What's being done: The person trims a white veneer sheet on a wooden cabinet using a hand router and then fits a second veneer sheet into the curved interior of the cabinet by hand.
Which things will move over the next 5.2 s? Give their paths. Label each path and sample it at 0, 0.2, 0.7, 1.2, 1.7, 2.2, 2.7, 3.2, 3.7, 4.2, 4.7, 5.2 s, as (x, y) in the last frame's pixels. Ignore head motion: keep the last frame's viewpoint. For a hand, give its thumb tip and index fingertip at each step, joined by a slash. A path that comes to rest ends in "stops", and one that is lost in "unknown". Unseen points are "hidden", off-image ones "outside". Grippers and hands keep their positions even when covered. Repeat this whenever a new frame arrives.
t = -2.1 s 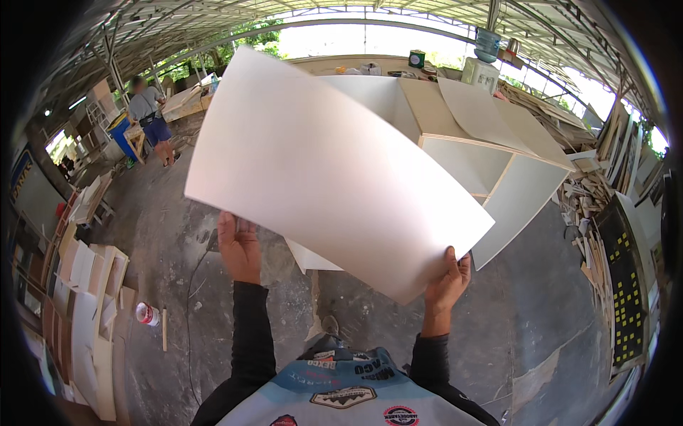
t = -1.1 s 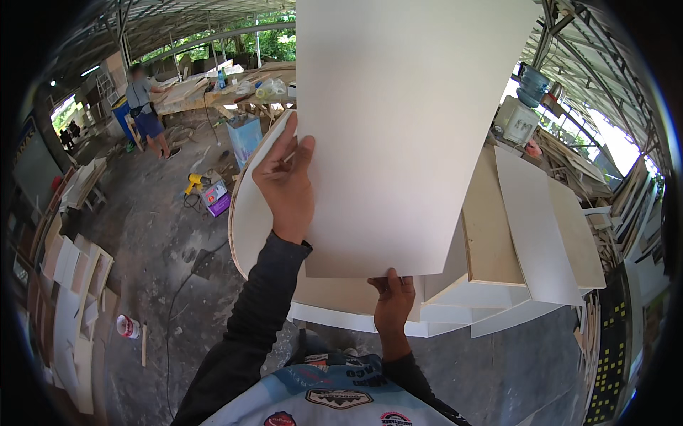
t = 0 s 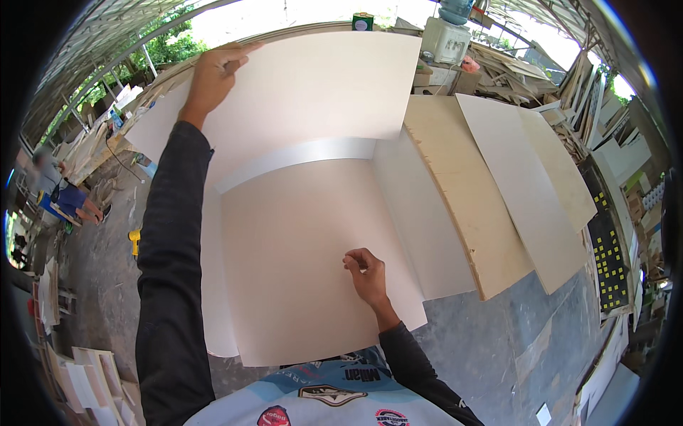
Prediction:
white veneer sheet: (288, 96) (299, 117) (299, 134) (291, 144) (289, 146) (291, 149) (282, 148) (293, 145) (294, 146) (289, 144) (298, 144) (286, 147)
left hand: (242, 61)/(263, 44) (264, 88)/(291, 69) (266, 122)/(286, 100) (276, 161)/(261, 133) (259, 180)/(216, 179) (261, 176)/(215, 184) (264, 179)/(223, 181) (272, 173)/(224, 180) (255, 178)/(209, 186) (253, 178)/(208, 186) (256, 179)/(210, 187) (265, 177)/(215, 181)
right hand: (348, 258)/(347, 257) (336, 240)/(340, 229) (300, 227)/(308, 201) (308, 207)/(328, 182) (326, 174)/(355, 152) (331, 167)/(364, 148) (336, 157)/(378, 143) (341, 160)/(378, 144) (331, 153)/(379, 149) (338, 130)/(385, 125) (344, 114)/(391, 111) (364, 108)/(396, 107)

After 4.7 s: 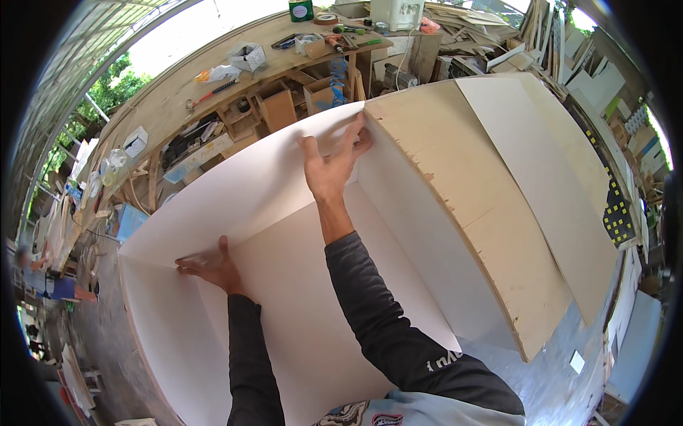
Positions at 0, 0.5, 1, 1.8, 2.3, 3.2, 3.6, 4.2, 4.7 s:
white veneer sheet: (252, 192) (238, 200) (232, 198) (235, 188) (241, 185) (248, 187) (233, 191) (237, 183) (236, 185)
left hand: (220, 238)/(175, 264) (229, 236)/(176, 260) (232, 232)/(184, 253) (236, 226)/(182, 251) (230, 231)/(183, 253) (240, 233)/(202, 229) (334, 116)/(328, 104) (337, 103)/(319, 110) (337, 102)/(317, 114)
right hand: (298, 139)/(361, 115) (323, 123)/(365, 108) (332, 108)/(381, 96) (337, 92)/(393, 92) (344, 145)/(366, 123) (289, 199)/(349, 170) (281, 204)/(342, 172) (278, 205)/(340, 172) (276, 207)/(338, 172)

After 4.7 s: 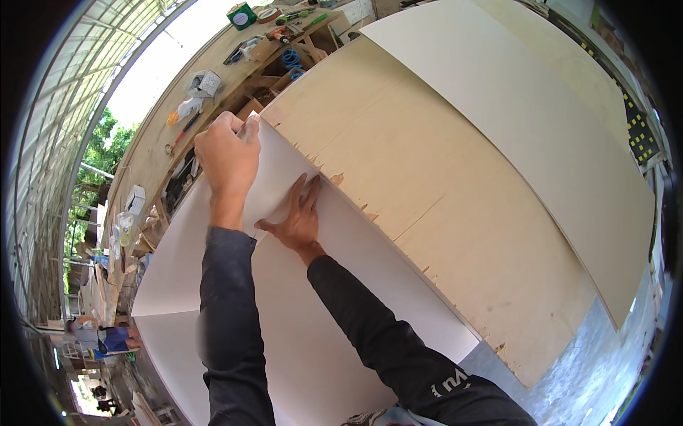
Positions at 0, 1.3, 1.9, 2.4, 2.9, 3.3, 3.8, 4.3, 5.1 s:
white veneer sheet: (203, 229) (201, 233) (197, 233) (214, 228) (226, 231) (222, 229) (216, 236) (215, 225) (178, 263)
left hand: (256, 116)/(242, 137) (261, 124)/(247, 117) (263, 119)/(250, 120) (219, 254)/(186, 288) (219, 262)/(199, 300) (188, 256)/(175, 300) (169, 262)/(160, 304) (171, 249)/(155, 298) (203, 237)/(176, 262)
right hand: (259, 228)/(307, 174) (259, 224)/(306, 170) (259, 225)/(300, 168) (265, 218)/(300, 165) (278, 207)/(319, 154) (278, 203)/(321, 151) (278, 203)/(321, 151) (287, 195)/(327, 145) (147, 290)/(139, 284)

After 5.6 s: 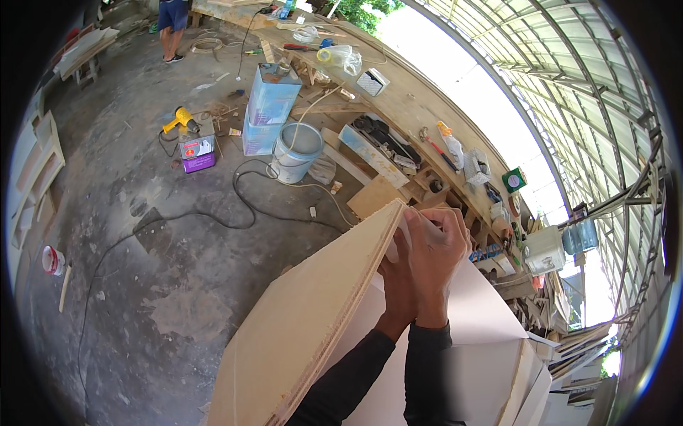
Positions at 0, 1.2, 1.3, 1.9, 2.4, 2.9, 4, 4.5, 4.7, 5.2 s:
white veneer sheet: (461, 293) (434, 282) (435, 281) (428, 278) (432, 264) (430, 260) (444, 270) (445, 272) (444, 271) (455, 274)
left hand: (431, 268)/(405, 227) (411, 263)/(340, 232) (410, 262)/(337, 236) (390, 246)/(323, 228) (382, 233)/(311, 217) (379, 239)/(354, 220) (507, 318)/(510, 308) (500, 318)/(507, 307) (499, 315)/(504, 305) (510, 316)/(520, 306)
right hand: (411, 217)/(421, 219) (479, 289)/(489, 280) (483, 296)/(493, 286) (452, 314)/(478, 334) (441, 300)/(454, 325) (441, 299)/(454, 322) (423, 313)/(453, 326) (423, 312)/(454, 325) (423, 312)/(454, 324) (426, 308)/(454, 321)

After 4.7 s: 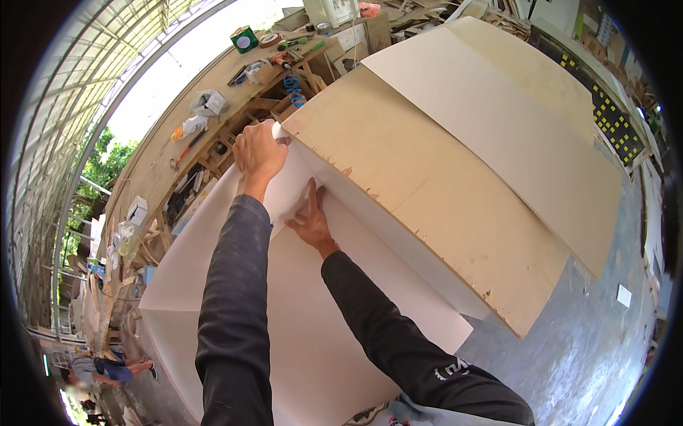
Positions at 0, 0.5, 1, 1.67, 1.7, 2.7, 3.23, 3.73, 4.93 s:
white veneer sheet: (216, 229) (208, 229) (237, 225) (238, 227) (237, 227) (233, 208) (212, 236) (232, 283) outside
left hand: (284, 141)/(274, 132) (276, 135)/(264, 121) (215, 278)/(207, 288) (194, 262)/(196, 296) (190, 260)/(193, 295) (186, 248)/(167, 285) (205, 259)/(175, 279) (239, 313)/(214, 325) outside
right hand: (286, 220)/(316, 177) (274, 224)/(308, 180) (282, 212)/(320, 174) (291, 205)/(326, 166) (291, 205)/(327, 166) (312, 188)/(323, 163) (196, 230)/(187, 217) (223, 271)/(219, 273) unknown

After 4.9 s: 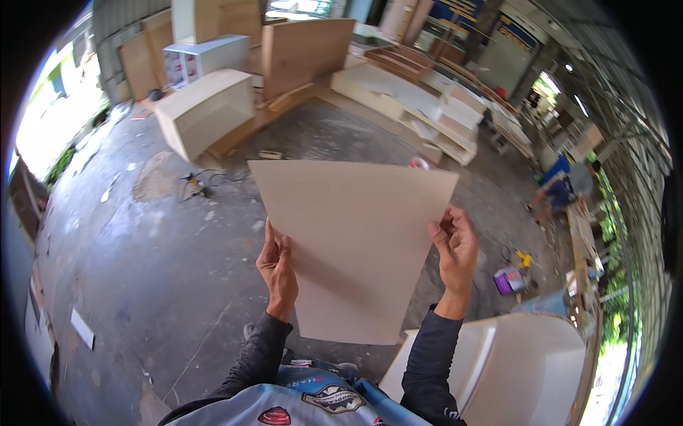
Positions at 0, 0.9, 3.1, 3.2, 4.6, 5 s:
white veneer sheet: (354, 243) (112, 180) (176, 117) stops
left hand: (286, 240)/(271, 220) (94, 183)/(90, 177) (176, 106)/(179, 97) (171, 108)/(174, 98) (149, 121)/(154, 118) (149, 120)/(154, 117)
right hand: (432, 224)/(438, 206) (149, 142)/(152, 133) (174, 136)/(176, 134) (174, 137)/(176, 134) (170, 139)/(172, 133) (170, 141)/(173, 132)

